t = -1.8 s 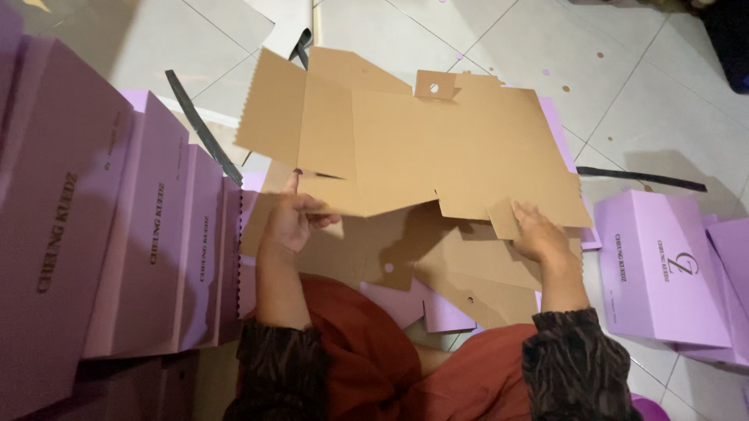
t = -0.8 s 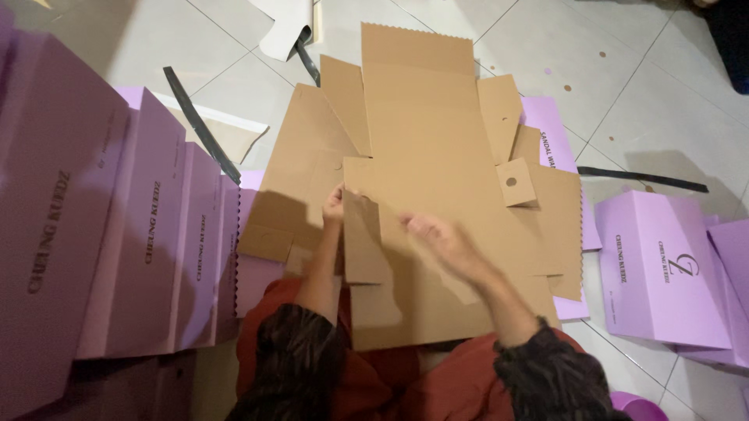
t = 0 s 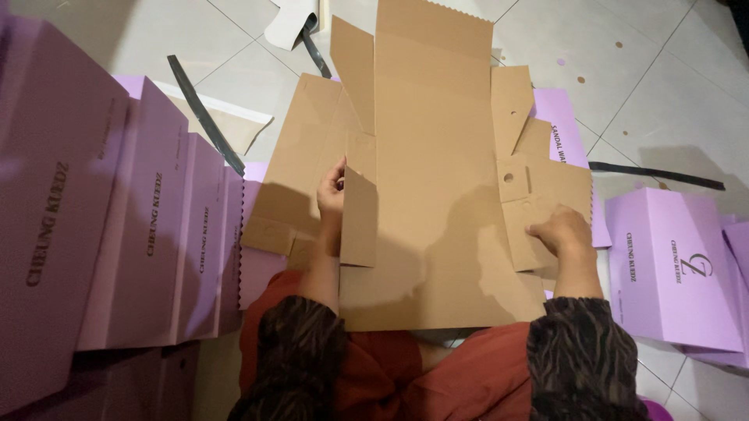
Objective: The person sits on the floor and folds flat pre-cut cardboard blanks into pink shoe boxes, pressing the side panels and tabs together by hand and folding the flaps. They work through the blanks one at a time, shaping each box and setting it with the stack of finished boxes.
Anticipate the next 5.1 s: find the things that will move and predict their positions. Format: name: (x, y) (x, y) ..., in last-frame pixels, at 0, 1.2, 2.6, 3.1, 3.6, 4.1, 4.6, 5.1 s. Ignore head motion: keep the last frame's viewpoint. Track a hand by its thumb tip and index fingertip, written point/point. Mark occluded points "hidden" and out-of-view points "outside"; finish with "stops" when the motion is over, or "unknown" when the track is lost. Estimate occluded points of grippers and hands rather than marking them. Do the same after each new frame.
brown and pink cardboard shoe box blank: (435, 175) (435, 171) (439, 167) (438, 164) (432, 159) (432, 150) (441, 139) (450, 160)
left hand: (356, 170)/(346, 153) (370, 197)/(366, 172) (387, 207)/(390, 162) (434, 299)/(456, 264) (412, 262)/(413, 253) (410, 239)/(404, 223) (377, 200)/(382, 196) (402, 247)/(407, 223)
right hand: (528, 230)/(543, 219) (465, 244)/(497, 205) (523, 217)/(525, 210) (566, 220)/(586, 189) (498, 278)/(477, 250) (488, 244)/(484, 240) (448, 243)/(443, 236) (412, 253)/(403, 243)

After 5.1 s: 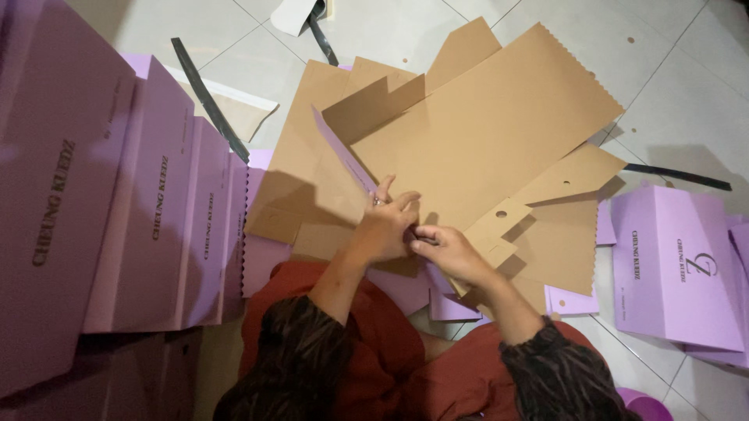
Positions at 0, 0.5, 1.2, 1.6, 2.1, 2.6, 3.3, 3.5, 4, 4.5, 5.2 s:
brown and pink cardboard shoe box blank: (459, 152) (460, 146) (455, 134) (454, 132) (457, 143) (460, 140) stops
left hand: (407, 239)/(413, 215) (406, 234)/(406, 224) (417, 220)/(397, 213) (400, 194)/(384, 205) (427, 216)/(418, 216) (429, 232)/(417, 229) (437, 223)/(428, 223) (438, 220)/(427, 220) stops
right hand: (417, 245)/(408, 235) (496, 253)/(454, 241) (501, 218)/(482, 204) (495, 209)/(483, 197) (439, 233)/(440, 229) (435, 239)/(447, 242) (440, 228)/(438, 236) (443, 236)/(441, 242) (441, 234)/(441, 241) stops

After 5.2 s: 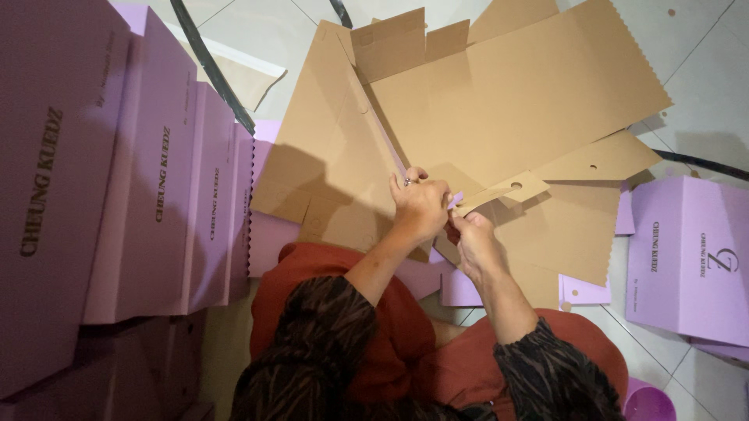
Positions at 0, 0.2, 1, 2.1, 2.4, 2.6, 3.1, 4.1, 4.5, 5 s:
brown and pink cardboard shoe box blank: (482, 111) (482, 111) (498, 122) (493, 127) (492, 126) (496, 122) (502, 123) (498, 126) (486, 116) (507, 122)
left hand: (449, 198)/(447, 198) (451, 198)/(449, 198) (457, 228)/(470, 226) (445, 245)/(441, 241) (450, 241)/(446, 243) (442, 234)/(439, 231) (435, 222)/(431, 223) (431, 216)/(429, 219) (458, 225)/(461, 218) (386, 182)/(403, 149)
right hand: (453, 211)/(452, 220) (452, 212)/(448, 217) (477, 211)/(473, 208) (457, 239)/(463, 240) (457, 237)/(460, 235) (453, 228)/(456, 227) (448, 220)/(451, 219) (447, 223)/(443, 209) (469, 207)/(489, 202) (532, 184)/(546, 156)

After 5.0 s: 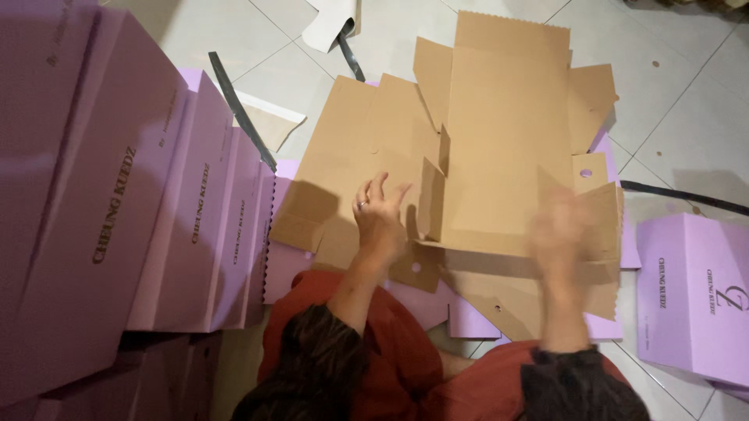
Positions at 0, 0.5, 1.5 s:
brown and pink cardboard shoe box blank: (507, 164) (500, 165) (472, 145)
left hand: (395, 216)/(411, 187) (407, 218)/(433, 192) (446, 235)/(467, 236)
right hand: (534, 221)/(545, 194) (439, 262)/(440, 260) (531, 246)/(546, 246)

